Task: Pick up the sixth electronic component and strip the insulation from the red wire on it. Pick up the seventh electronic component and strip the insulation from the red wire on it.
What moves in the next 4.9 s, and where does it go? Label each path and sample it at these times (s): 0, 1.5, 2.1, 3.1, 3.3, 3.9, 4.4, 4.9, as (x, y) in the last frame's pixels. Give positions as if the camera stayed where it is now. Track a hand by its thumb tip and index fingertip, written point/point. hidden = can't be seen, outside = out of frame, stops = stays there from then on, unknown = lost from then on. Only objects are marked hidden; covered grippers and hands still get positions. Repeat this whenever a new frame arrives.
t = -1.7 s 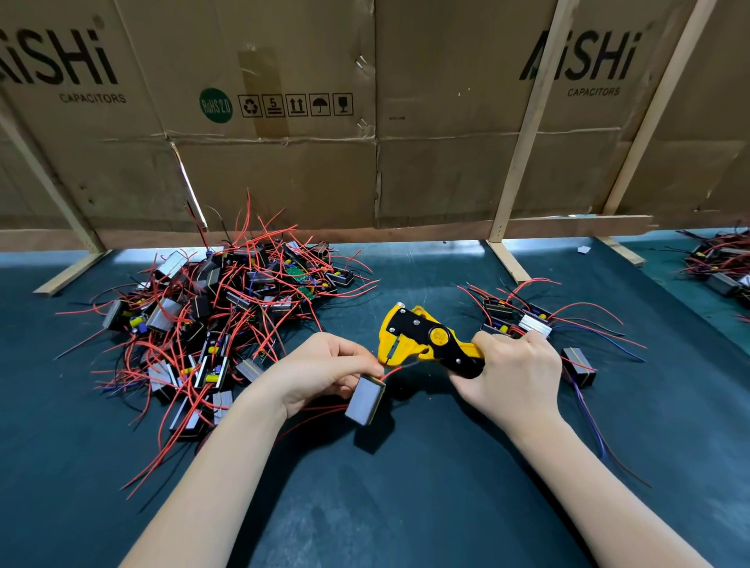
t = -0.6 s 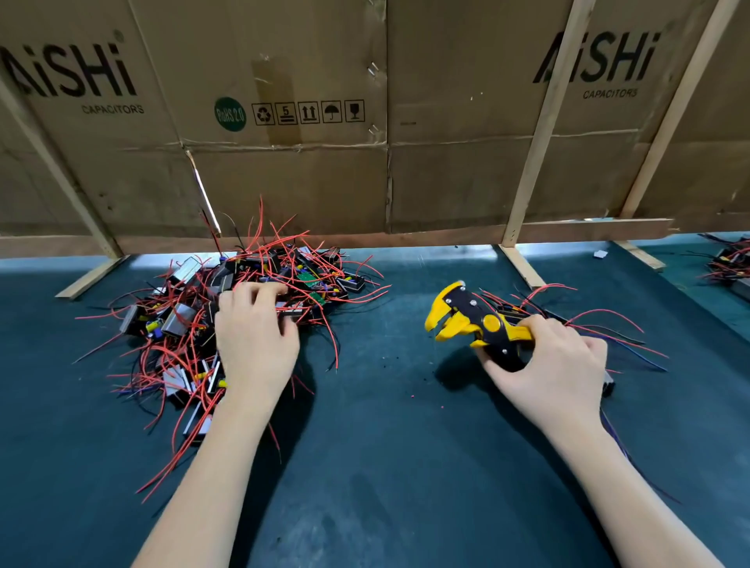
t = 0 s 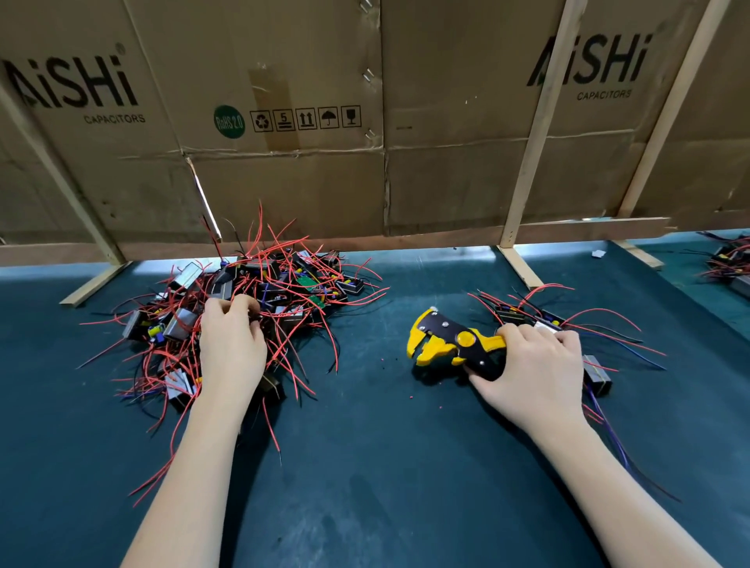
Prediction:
yellow and black wire stripper: (466, 342) (473, 325) (502, 313) (490, 326) (483, 327) (498, 319) (470, 333) (470, 333)
grey component with red wires: hidden (217, 295) (229, 298) (374, 382) (374, 384) (363, 397) (384, 411) (380, 414)
left hand: (249, 323)/(252, 308) (216, 288)/(217, 281) (238, 295)/(215, 296) (407, 393)/(412, 386) (411, 395)/(411, 395) (407, 378)/(406, 386) (406, 361)/(408, 368) (407, 356)/(412, 367)
right hand: (472, 371)/(505, 350) (458, 341)/(465, 350) (474, 329)/(481, 345) (466, 337)/(480, 340) (463, 341)/(476, 338) (486, 334)/(526, 331) (471, 355)/(517, 346) (469, 357)/(515, 349)

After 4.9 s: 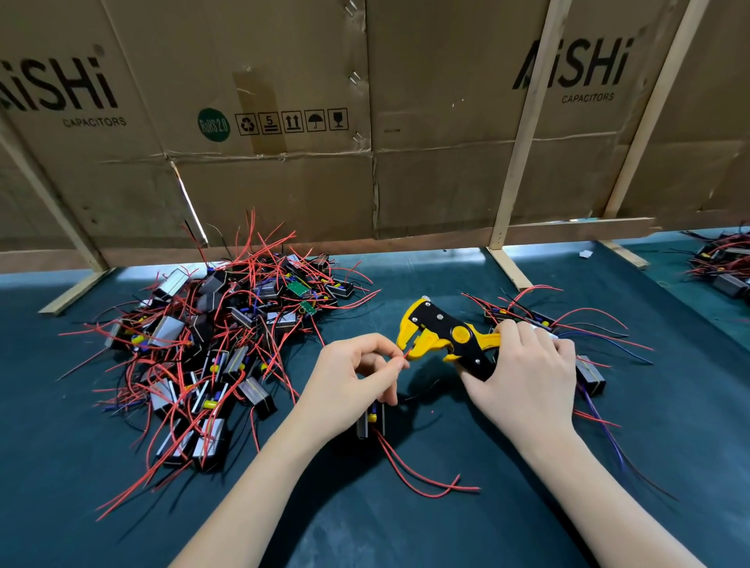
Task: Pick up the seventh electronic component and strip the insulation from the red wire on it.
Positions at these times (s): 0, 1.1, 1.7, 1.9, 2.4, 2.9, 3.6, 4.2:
grey component with red wires: (370, 420) (380, 415) (376, 416) (373, 417) (371, 419) (366, 428) (364, 425) (374, 441)
left hand: (397, 361)/(403, 372) (397, 359)/(401, 370) (394, 362)/(398, 371) (391, 365)/(396, 375) (391, 369)/(394, 379) (384, 376)/(385, 386) (393, 371)/(396, 380) (405, 376)/(396, 387)
right hand: (460, 360)/(505, 351) (462, 362)/(506, 354) (461, 367)/(502, 363) (458, 366)/(500, 362) (459, 371)/(497, 372) (449, 374)/(494, 375) (459, 367)/(503, 355) (458, 366)/(497, 356)

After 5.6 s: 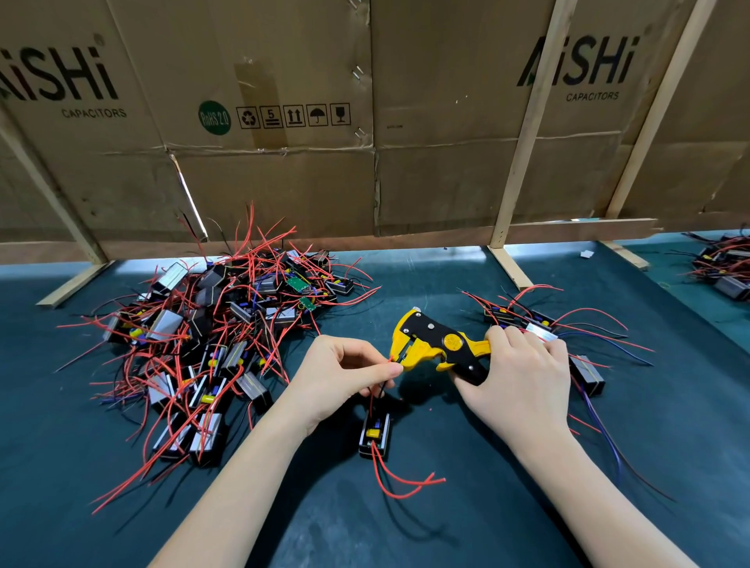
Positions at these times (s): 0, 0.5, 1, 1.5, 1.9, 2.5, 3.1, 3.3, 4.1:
yellow and black wire stripper: (452, 344) (451, 345) (450, 348) (449, 351) (448, 351) (448, 352) (447, 348) (455, 345) (504, 322)
grey component with red wires: (375, 433) (383, 438) (385, 440) (378, 441) (374, 442) (373, 442) (357, 458) (353, 464) (551, 350)
left hand: (400, 372)/(392, 381) (397, 367)/(391, 379) (399, 375)/(392, 383) (399, 378)/(391, 386) (398, 382)/(390, 388) (399, 383)/(390, 390) (392, 401)/(383, 406) (381, 403)/(372, 411) (330, 317)/(329, 281)
right hand: (455, 365)/(495, 362) (454, 371)/(493, 365) (456, 370)/(492, 368) (452, 375)/(489, 377) (453, 377)/(491, 372) (451, 384)/(488, 378) (450, 380)/(492, 384) (456, 369)/(493, 355) (480, 353)/(519, 347)

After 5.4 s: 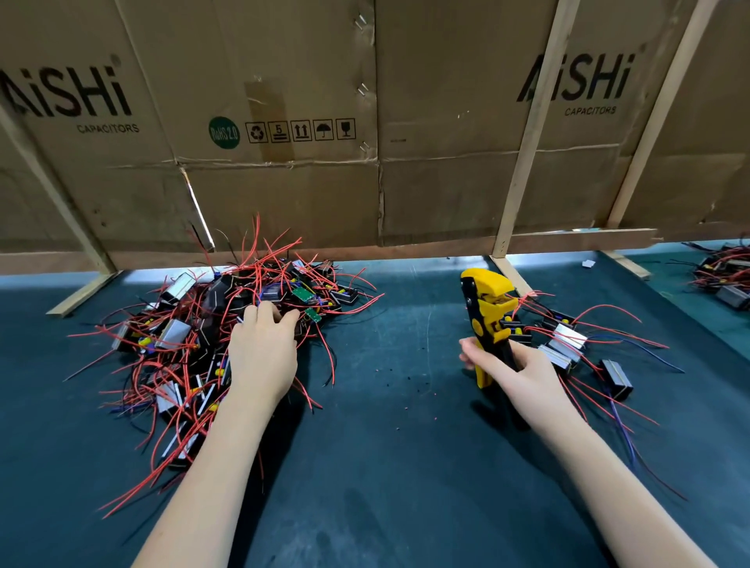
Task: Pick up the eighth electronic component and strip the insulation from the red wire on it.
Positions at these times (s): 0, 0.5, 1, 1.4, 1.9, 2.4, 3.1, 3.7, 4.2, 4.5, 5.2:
yellow and black wire stripper: (492, 330) (508, 326) (508, 325) (512, 323) (516, 322) (519, 323) (482, 338) (468, 346) (462, 348) (464, 347) (458, 351)
grey component with red wires: hidden (290, 321) (304, 341) (303, 340) (276, 305) (284, 299) (376, 392) (379, 392) (377, 397) (379, 397) (374, 405)
left hand: (285, 334)/(288, 308) (296, 322)/(275, 282) (299, 350)/(289, 338) (308, 349)/(298, 327) (270, 296)/(276, 287) (278, 291)/(307, 270) (391, 362)/(396, 373) (404, 363)/(404, 380) (404, 369)/(404, 384) (405, 367)/(408, 384) (403, 379)/(404, 388)
right hand: (464, 344)/(462, 350) (472, 350)/(471, 351) (475, 348)/(473, 351) (477, 347)/(475, 351) (478, 345)/(474, 350) (478, 345)/(477, 351) (463, 360)/(496, 365) (472, 379)/(507, 361) (468, 376)/(505, 358) (475, 365)/(508, 363) (475, 366)/(505, 360)

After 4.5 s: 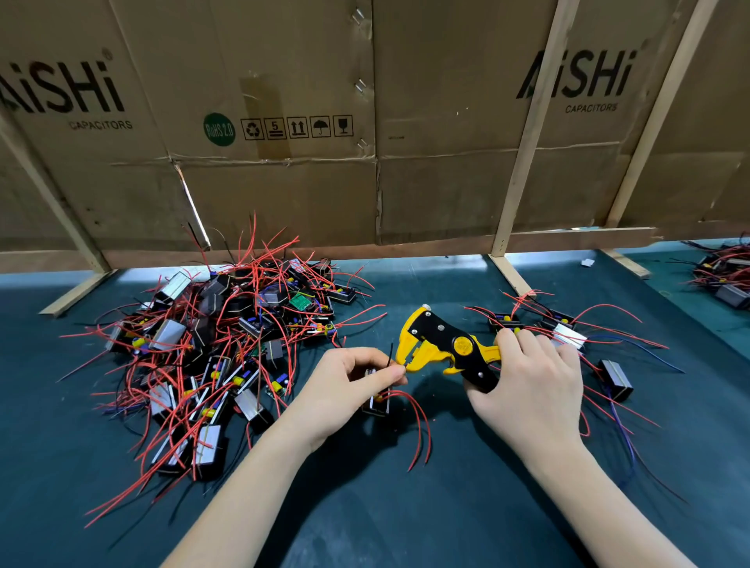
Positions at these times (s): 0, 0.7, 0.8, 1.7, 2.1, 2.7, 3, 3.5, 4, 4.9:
yellow and black wire stripper: (463, 348) (457, 352) (457, 353) (449, 360) (445, 364) (444, 368) (443, 370) (456, 362) stops
grey component with red wires: (376, 399) (372, 407) (372, 408) (367, 412) (360, 412) (360, 415) (360, 414) (352, 420) (365, 415) (366, 416)
left hand: (403, 368)/(406, 385) (401, 380)/(401, 389) (401, 381)/(402, 390) (393, 393)/(398, 401) (388, 398)/(394, 406) (387, 399)/(389, 410) (384, 397)/(385, 409) (391, 404)/(387, 413) (397, 389)/(403, 411) (397, 380)/(408, 407)
right hand: (474, 366)/(507, 364) (474, 367)/(504, 361) (477, 369)/(504, 363) (467, 376)/(495, 375) (459, 388)/(489, 382) (453, 401)/(487, 395) (450, 410)/(484, 404) (459, 395)/(496, 388) (456, 390)/(493, 375) (459, 382)/(493, 376)

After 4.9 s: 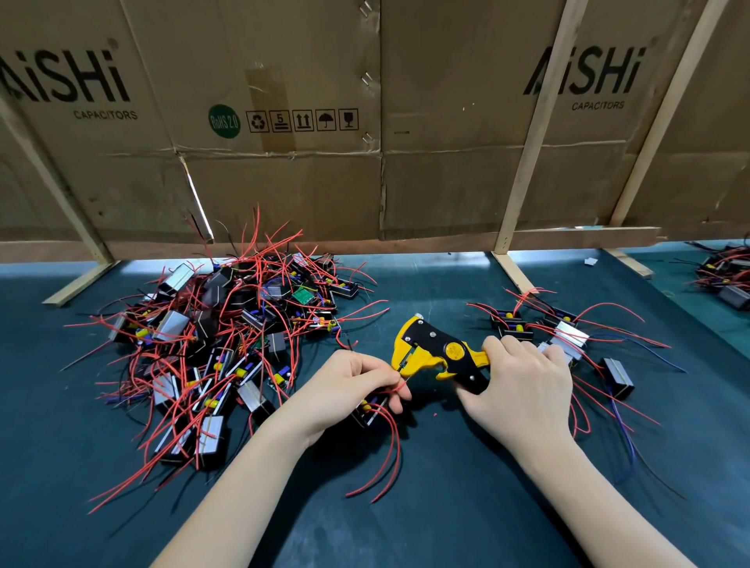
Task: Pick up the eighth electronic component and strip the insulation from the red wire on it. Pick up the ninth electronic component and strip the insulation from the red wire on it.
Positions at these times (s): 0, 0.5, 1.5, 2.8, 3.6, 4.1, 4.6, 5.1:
yellow and black wire stripper: (455, 353) (453, 354) (451, 361) (519, 316) (484, 338) (503, 321) (513, 320) (516, 320)
grey component with red wires: (368, 409) (367, 408) (363, 409) (423, 382) (515, 362) (581, 347) stops
black component with red wires: hidden hidden hidden hidden hidden (270, 331) (271, 335) (265, 286)
left hand: (399, 374)/(410, 401) (399, 376)/(409, 401) (397, 379)/(405, 404) (406, 367)/(417, 343) (324, 349)/(339, 314) (270, 334)/(280, 326) (283, 340)/(281, 324) (278, 285)/(269, 273)
right hand: (460, 377)/(495, 372) (458, 382)/(493, 375) (455, 399)/(490, 394) (499, 329)/(535, 351) (474, 363)/(513, 364) (471, 338)/(484, 353) (492, 335)/(479, 333) (494, 333)/(479, 339)

